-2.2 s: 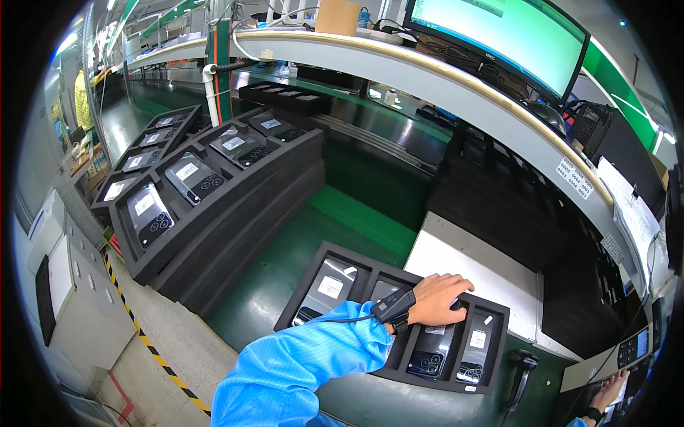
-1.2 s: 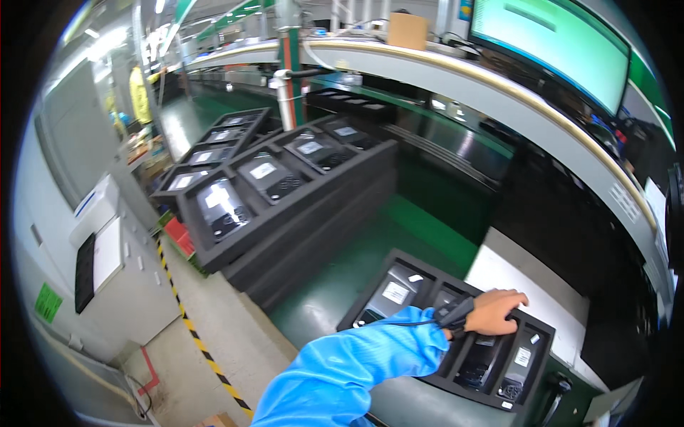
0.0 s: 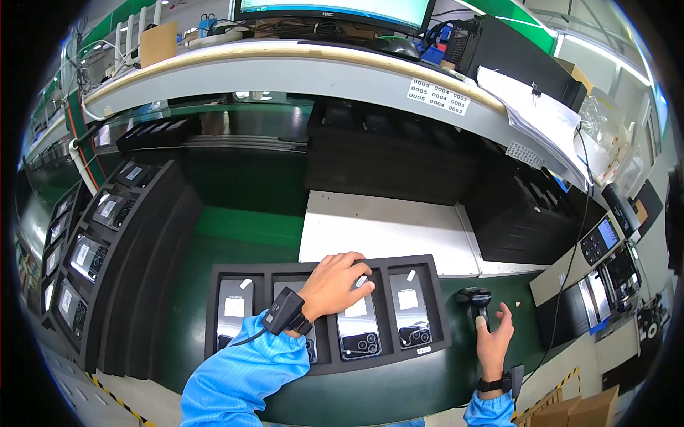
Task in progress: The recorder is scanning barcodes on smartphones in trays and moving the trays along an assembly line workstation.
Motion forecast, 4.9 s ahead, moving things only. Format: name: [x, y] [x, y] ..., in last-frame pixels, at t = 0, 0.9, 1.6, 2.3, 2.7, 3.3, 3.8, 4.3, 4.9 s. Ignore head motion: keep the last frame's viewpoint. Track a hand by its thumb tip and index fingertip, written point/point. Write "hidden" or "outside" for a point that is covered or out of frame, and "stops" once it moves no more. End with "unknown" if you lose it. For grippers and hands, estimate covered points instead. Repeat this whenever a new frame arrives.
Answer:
black handheld barcode scanner: [476, 307] [361, 340] [495, 311] [485, 309] [489, 306] [490, 309] [494, 318] stops
blue smartphone: [294, 315] [294, 315] [297, 328] [286, 331] [293, 331] [292, 329] [294, 321] [292, 306] [292, 304]
left hand: [370, 286]/[365, 275] [309, 280]/[304, 252] [318, 294]/[309, 253] [303, 289]/[291, 271] [312, 285]/[300, 270] [310, 284]/[298, 269] [309, 283]/[301, 266] [284, 281]/[279, 268] [282, 277]/[279, 267]
right hand: [481, 320]/[500, 304] [360, 351]/[357, 345] [487, 319]/[490, 316] [480, 315]/[481, 312] [483, 311]/[484, 312] [483, 311]/[483, 313] [518, 308]/[537, 297] [587, 276]/[583, 274] [600, 270]/[593, 279]

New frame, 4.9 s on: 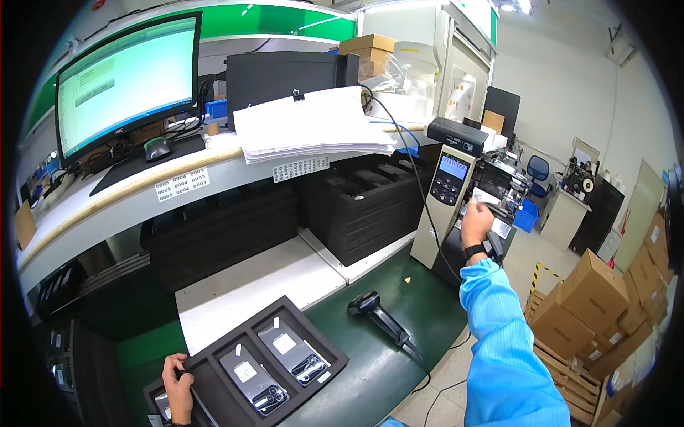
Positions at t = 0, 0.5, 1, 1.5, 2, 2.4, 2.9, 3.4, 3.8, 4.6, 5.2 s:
black handheld barcode scanner: [377, 315] [377, 315] [377, 315] [316, 343] outside [360, 321] [388, 299] [389, 298] [387, 297] [390, 296] [389, 303]
blue smartphone: [198, 397] [205, 409] [219, 407] [241, 389] stops
dark gray smartphone: [163, 416] [163, 416] [163, 416] [163, 416] [163, 416] [163, 416] [200, 401] [204, 408] [193, 413] stops
white printed label: [484, 200] [255, 366] [250, 397] stops
left hand: [187, 379]/[180, 372] [196, 373]/[186, 367] [217, 372]/[192, 350] [159, 406]/[143, 396] [157, 408]/[150, 401] [186, 418]/[161, 403] [214, 395]/[180, 372] [210, 387]/[182, 364] [187, 389]/[172, 368] [186, 387]/[171, 372] [185, 387]/[170, 374]
right hand: [472, 198]/[471, 209] [271, 382]/[273, 386] [334, 331]/[337, 314] [313, 346]/[302, 341] outside [361, 334]/[359, 326] [385, 307]/[393, 298] [385, 305]/[393, 301] [386, 301]/[393, 300] [389, 300]/[395, 299] [413, 269]/[428, 250]

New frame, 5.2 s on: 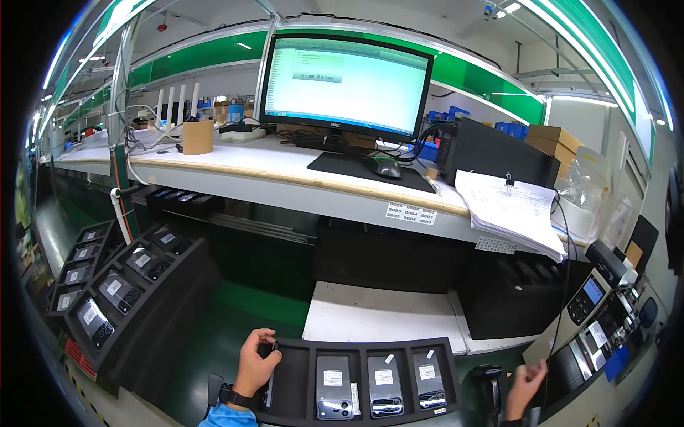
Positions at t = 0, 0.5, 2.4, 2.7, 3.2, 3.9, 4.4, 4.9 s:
black foam phone tray: [361, 382] [361, 382] [358, 383] [360, 380] [370, 350] [388, 317] stops
dark gray smartphone: [269, 376] [273, 376] [326, 310] stops
white printed label: [597, 334] [598, 332] [342, 318] stops
left hand: [278, 353]/[273, 335] [282, 352]/[276, 334] [262, 357]/[248, 337] [275, 416]/[254, 383] [292, 391]/[278, 354] [328, 340]/[301, 315] [369, 372]/[358, 346] [361, 369]/[360, 358]
right hand: [522, 367]/[541, 357] [596, 321]/[586, 327] [441, 407]/[462, 391] [444, 403]/[463, 387] [431, 383]/[454, 368] [443, 337]/[457, 331] [363, 371]/[373, 350] [349, 378]/[352, 366]

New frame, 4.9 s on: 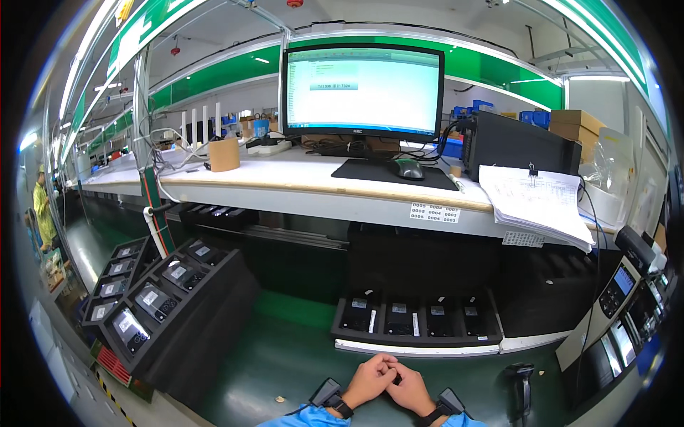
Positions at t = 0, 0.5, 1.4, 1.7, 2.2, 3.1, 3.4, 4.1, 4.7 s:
black foam phone tray: [171, 290] [171, 290] [171, 290] [169, 288] [175, 290] [181, 296] [178, 302] [324, 410] [378, 411]
left hand: [393, 371]/[393, 360] [380, 371]/[387, 372] [150, 388]/[151, 387] [96, 320]/[98, 318] [103, 330]/[106, 331] [158, 376]/[179, 367] [168, 383]/[169, 364] outside [243, 394]/[255, 396]
right hand: [381, 380]/[385, 368] [383, 375]/[383, 367] [391, 373]/[387, 371] [388, 373]/[384, 372] [388, 373]/[383, 373] [388, 374]/[384, 373] [385, 375]/[381, 372] [477, 351]/[431, 364] [491, 423]/[480, 414]

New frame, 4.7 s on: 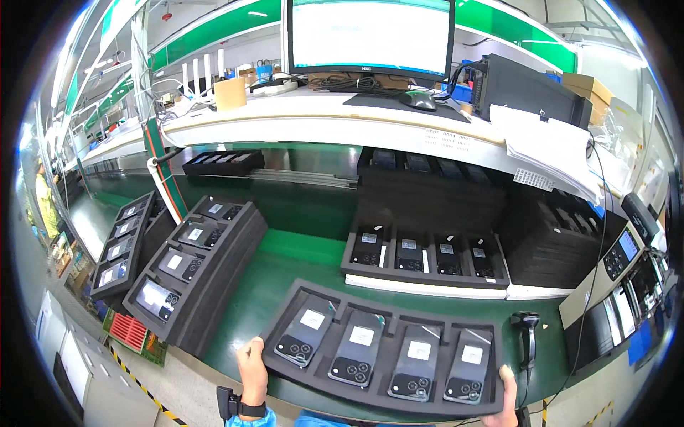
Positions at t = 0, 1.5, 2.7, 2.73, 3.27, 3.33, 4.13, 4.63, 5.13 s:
black foam phone tray: [387, 352] [349, 325] stops
black handheld barcode scanner: [527, 334] [457, 338] [504, 327] [504, 327] [504, 326] [504, 326] [504, 325] [504, 324] [506, 333]
silver-gray smartphone: [469, 365] [469, 365] [430, 341] [431, 340] [430, 332] [430, 332] [423, 333] stops
left hand: [251, 340]/[264, 342] [426, 315]/[436, 303] [440, 330]/[442, 310] [440, 330]/[442, 311] [443, 314]/[436, 298] [442, 314]/[436, 298] [441, 308]/[436, 301] stops
right hand: [497, 372]/[485, 361] [450, 351]/[470, 317] [501, 332]/[518, 309] [502, 332]/[518, 309] [501, 332]/[518, 308] [501, 332]/[518, 309] [502, 332]/[519, 308] [502, 332]/[518, 309] [538, 315]/[562, 302]

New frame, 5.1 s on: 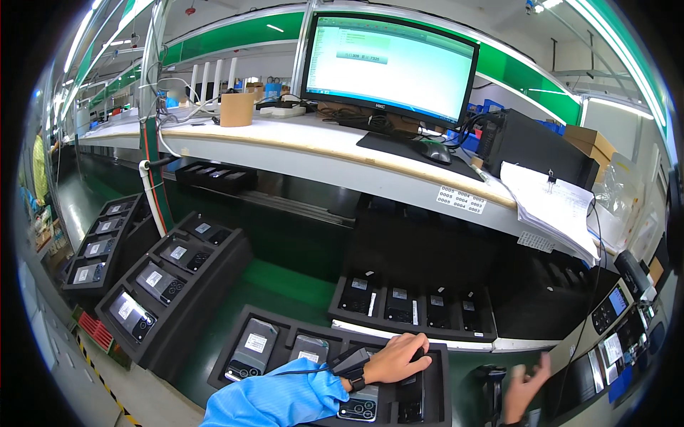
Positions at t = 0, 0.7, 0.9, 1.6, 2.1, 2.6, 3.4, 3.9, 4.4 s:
black handheld barcode scanner: [493, 386] [493, 386] [493, 386] [492, 381] [404, 397] [415, 405] [401, 397] [495, 377] [489, 373]
white printed label: [613, 348] [598, 375] [512, 366] [434, 402] stops
left hand: [427, 360]/[422, 352] [435, 361]/[429, 352] [424, 359]/[419, 349] [420, 377]/[427, 356] [369, 352]/[368, 347] [372, 364]/[374, 358] [373, 365]/[381, 353] [381, 369]/[380, 357] [379, 352]/[372, 343]
right hand: [522, 368]/[547, 355] [593, 374]/[583, 380] [509, 380]/[503, 388] [491, 391]/[508, 379] [403, 403]/[385, 399] [409, 409]/[389, 426] [389, 409]/[386, 423] [487, 385]/[491, 380] [480, 378]/[484, 379]

